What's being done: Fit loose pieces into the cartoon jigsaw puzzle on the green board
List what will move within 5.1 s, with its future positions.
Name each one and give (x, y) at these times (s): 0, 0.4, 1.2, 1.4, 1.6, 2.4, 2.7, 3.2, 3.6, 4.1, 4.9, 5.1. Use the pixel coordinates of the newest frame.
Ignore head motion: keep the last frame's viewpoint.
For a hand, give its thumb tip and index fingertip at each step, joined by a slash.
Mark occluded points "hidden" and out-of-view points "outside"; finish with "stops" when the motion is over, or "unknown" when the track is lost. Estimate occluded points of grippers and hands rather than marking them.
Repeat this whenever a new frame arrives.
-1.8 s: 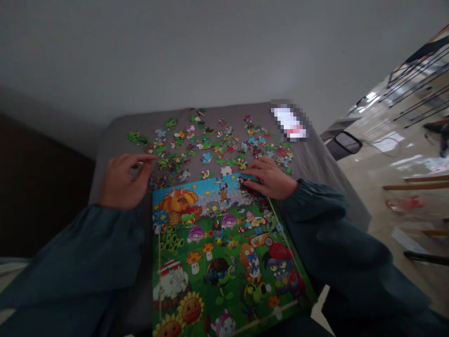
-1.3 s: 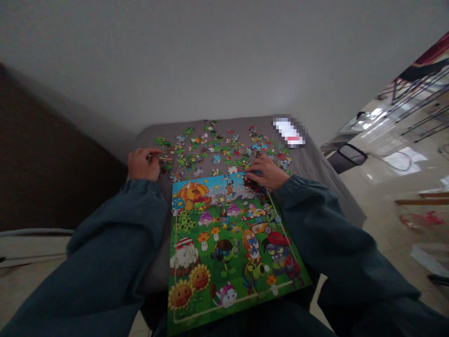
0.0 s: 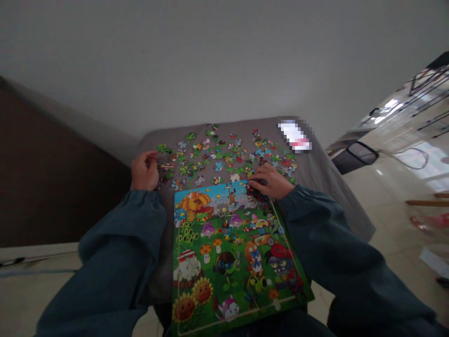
small green jigsaw piece: hidden hidden hidden hidden hidden hidden hidden hidden hidden (197, 148) (197, 159) (211, 198)
left hand: (156, 157)/(157, 153) (172, 164)/(171, 160) (187, 162)/(179, 158) (188, 163)/(180, 159) (188, 164)/(182, 160) (170, 160)/(169, 155) (173, 164)/(174, 159) (174, 156)/(174, 163) (175, 152)/(176, 151) (198, 148)/(195, 141) (199, 160)/(195, 158) (213, 199)/(208, 197)

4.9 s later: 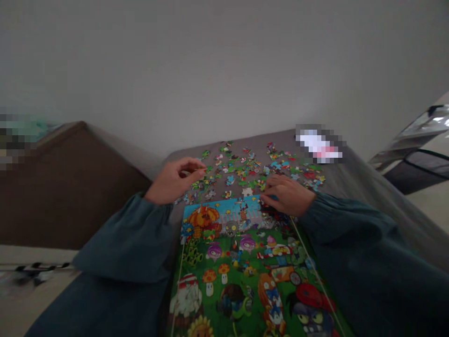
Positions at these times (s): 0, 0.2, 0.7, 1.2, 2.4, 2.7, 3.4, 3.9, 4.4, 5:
small green jigsaw piece: (205, 170) (216, 211) (232, 251) (231, 252) (230, 268) (231, 264) (227, 265) hidden hidden hidden
left hand: (204, 171)/(203, 170) (217, 211)/(213, 211) (225, 256)/(237, 248) (225, 252)/(237, 251) (229, 267)/(228, 274) (227, 261)/(230, 268) (225, 273)/(214, 258) (216, 262)/(208, 260) (221, 228)/(207, 235) (207, 204)/(197, 214)
right hand: (259, 196)/(263, 200) (259, 195)/(264, 199) (261, 197)/(265, 202) (260, 196)/(265, 201) (261, 195)/(267, 200) (261, 194)/(267, 199) (261, 194)/(265, 199) (270, 177)/(269, 181) (301, 160)/(293, 154) (288, 169)/(284, 162)

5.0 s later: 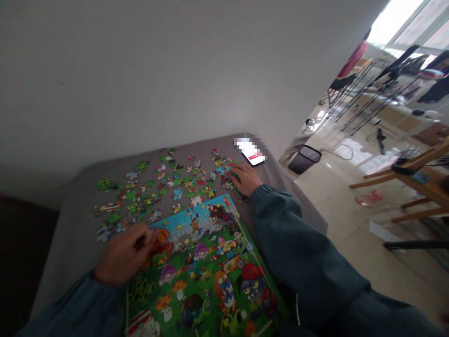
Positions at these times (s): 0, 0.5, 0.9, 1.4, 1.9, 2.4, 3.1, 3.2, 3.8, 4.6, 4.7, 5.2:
small multicolored jigsaw piece: hidden hidden (220, 169) (179, 302) (186, 284) (191, 275) (196, 286) (202, 291) (251, 332) (250, 333) (250, 333) outside
left hand: (155, 233)/(143, 248) (158, 232)/(144, 243) (172, 250)/(156, 251) (178, 297)/(161, 277) (181, 293)/(164, 276) (181, 291)/(165, 275) (181, 296)/(163, 279) (179, 299)/(163, 281) (181, 289)/(166, 272) (182, 286)/(167, 274) stops
right hand: (232, 177)/(229, 171) (215, 165)/(223, 163) (223, 166)/(226, 165) (185, 334)/(181, 321) (190, 309)/(186, 302) (198, 303)/(185, 275) (197, 292)/(196, 287) (203, 301)/(202, 293) outside outside outside outside

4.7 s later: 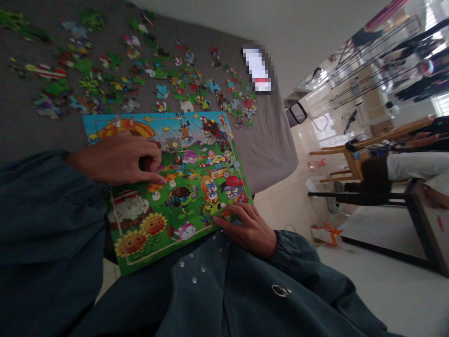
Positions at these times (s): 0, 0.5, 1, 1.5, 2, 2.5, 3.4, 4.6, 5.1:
left hand: (166, 180)/(148, 169) (165, 180)/(150, 170) (165, 178)/(150, 170) (163, 179)/(150, 170) (164, 183)/(151, 169) (164, 182)/(151, 169) (159, 186)/(143, 172) (158, 168)/(137, 165) (155, 160)/(132, 160)
right hand: (224, 229)/(214, 220) (225, 234)/(216, 220) (227, 236)/(219, 219) (229, 232)/(221, 219) (229, 232)/(219, 220) (230, 231)/(222, 218) (264, 204)/(255, 194) (205, 96)/(196, 94) (205, 103)/(196, 97)

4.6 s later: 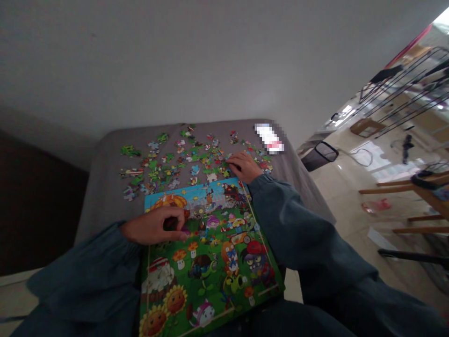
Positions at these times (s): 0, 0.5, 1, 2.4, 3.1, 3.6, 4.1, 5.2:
left hand: (189, 236)/(175, 231) (189, 228)/(173, 226) (191, 221)/(176, 221) (146, 184)/(134, 200) (160, 188)/(141, 204) (162, 189)/(143, 205) (163, 190)/(145, 205) (142, 183)/(150, 190)
right hand: (229, 164)/(223, 163) (229, 169)/(223, 164) (229, 171)/(222, 167) (273, 152)/(272, 155) (269, 165)/(275, 168) (269, 177)/(273, 177) (264, 187)/(274, 181) (262, 162)/(264, 164)

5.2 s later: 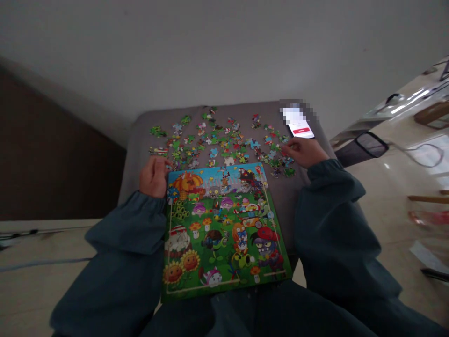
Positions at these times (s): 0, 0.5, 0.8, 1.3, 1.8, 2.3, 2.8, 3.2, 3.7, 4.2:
left hand: (163, 159)/(170, 167) (182, 156)/(183, 152) (188, 154)/(185, 146) (182, 153)/(173, 144) (183, 153)/(174, 146) (184, 154)/(184, 145) (183, 153)/(184, 151) (183, 154)/(185, 152) (182, 153)/(185, 152) (150, 142)/(149, 134)
right hand: (282, 148)/(285, 152) (274, 151)/(274, 153) (273, 151)/(272, 154) stops

